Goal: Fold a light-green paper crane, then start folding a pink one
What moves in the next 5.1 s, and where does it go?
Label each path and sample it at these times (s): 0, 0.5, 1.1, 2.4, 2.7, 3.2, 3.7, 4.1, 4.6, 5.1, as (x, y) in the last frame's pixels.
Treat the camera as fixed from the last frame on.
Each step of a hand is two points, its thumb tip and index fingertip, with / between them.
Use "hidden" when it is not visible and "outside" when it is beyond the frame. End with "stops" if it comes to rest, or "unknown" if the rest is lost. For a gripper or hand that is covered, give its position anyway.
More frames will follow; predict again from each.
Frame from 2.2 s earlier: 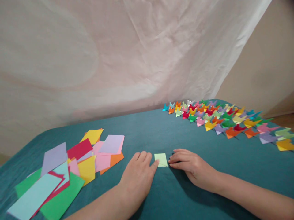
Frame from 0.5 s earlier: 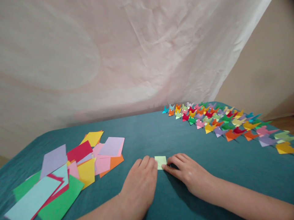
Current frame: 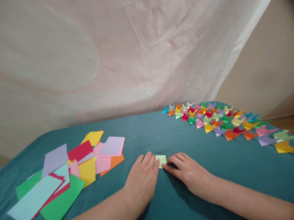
light-green folded paper: (162, 161) (160, 162) (163, 166) (164, 149) stops
left hand: (154, 170)/(159, 160) (149, 159)/(155, 151) (149, 153)/(156, 143) (159, 162)/(165, 152) (159, 162)/(165, 153) (161, 162)/(166, 154) (155, 157)/(165, 150) (156, 156)/(164, 147) (164, 167)/(166, 154) (166, 171)/(165, 153)
right hand: (172, 173)/(163, 168) (176, 165)/(163, 167) (162, 161)/(159, 156) (171, 156)/(164, 150) (170, 155)/(166, 152) (170, 155)/(165, 151) (168, 150)/(166, 153) (167, 147)/(167, 150) stops

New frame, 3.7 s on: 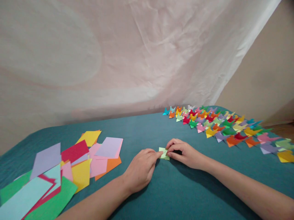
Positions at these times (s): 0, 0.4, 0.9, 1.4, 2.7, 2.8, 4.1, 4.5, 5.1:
left hand: (155, 162)/(166, 155) (156, 161)/(165, 152) (165, 173)/(167, 159) (167, 178)/(166, 158) stops

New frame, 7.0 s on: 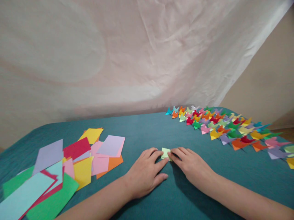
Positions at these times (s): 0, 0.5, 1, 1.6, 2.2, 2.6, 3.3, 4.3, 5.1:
left hand: (168, 177)/(171, 160) (166, 173)/(168, 157) (165, 170)/(166, 160) (165, 176)/(167, 165) (167, 177)/(166, 170) (170, 180)/(167, 171) (170, 179)/(166, 172) (169, 179)/(165, 171) (185, 219)/(186, 210)
right hand: (178, 161)/(169, 155) (178, 161)/(169, 155) (178, 161)/(170, 155) (176, 160)/(170, 156) (178, 163)/(169, 156) (179, 163)/(168, 156) (179, 163)/(172, 158) (176, 161)/(169, 156) (171, 151)/(171, 148)

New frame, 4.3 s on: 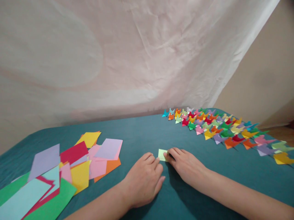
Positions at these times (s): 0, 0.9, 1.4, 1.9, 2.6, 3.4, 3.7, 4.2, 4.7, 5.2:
left hand: (165, 179)/(161, 172) (178, 213)/(180, 206) unknown
right hand: (172, 162)/(165, 157) (167, 152)/(167, 149) (165, 156)/(167, 152) (166, 156)/(163, 158) (168, 159)/(164, 161) (167, 161)/(165, 163) (166, 161)/(164, 163) (166, 163)/(166, 166) (165, 161)/(164, 165) (165, 160)/(164, 162)

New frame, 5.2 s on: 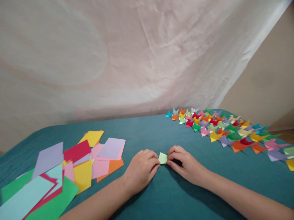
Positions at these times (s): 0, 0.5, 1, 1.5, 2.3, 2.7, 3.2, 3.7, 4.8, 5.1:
left hand: (160, 165)/(161, 166) (160, 167)/(164, 165) (159, 174)/(164, 164) (158, 173)/(163, 166) (159, 173)/(163, 166) (159, 173)/(162, 167) (159, 172)/(164, 165) (160, 173)/(165, 164) (155, 168)/(161, 164) (154, 167)/(159, 164)
right hand: (170, 162)/(168, 164) (169, 160)/(170, 163) (170, 160)/(169, 162) (170, 159)/(169, 161) (175, 170)/(165, 164) stops

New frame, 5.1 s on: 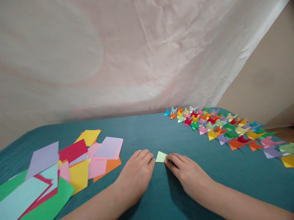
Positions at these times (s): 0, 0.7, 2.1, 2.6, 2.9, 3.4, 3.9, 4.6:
left hand: (152, 166)/(157, 163) (155, 170)/(161, 163) (157, 170)/(162, 162) (156, 170)/(162, 163) (156, 169)/(162, 163) (157, 168)/(160, 164) (155, 168)/(157, 164) (158, 168)/(158, 164)

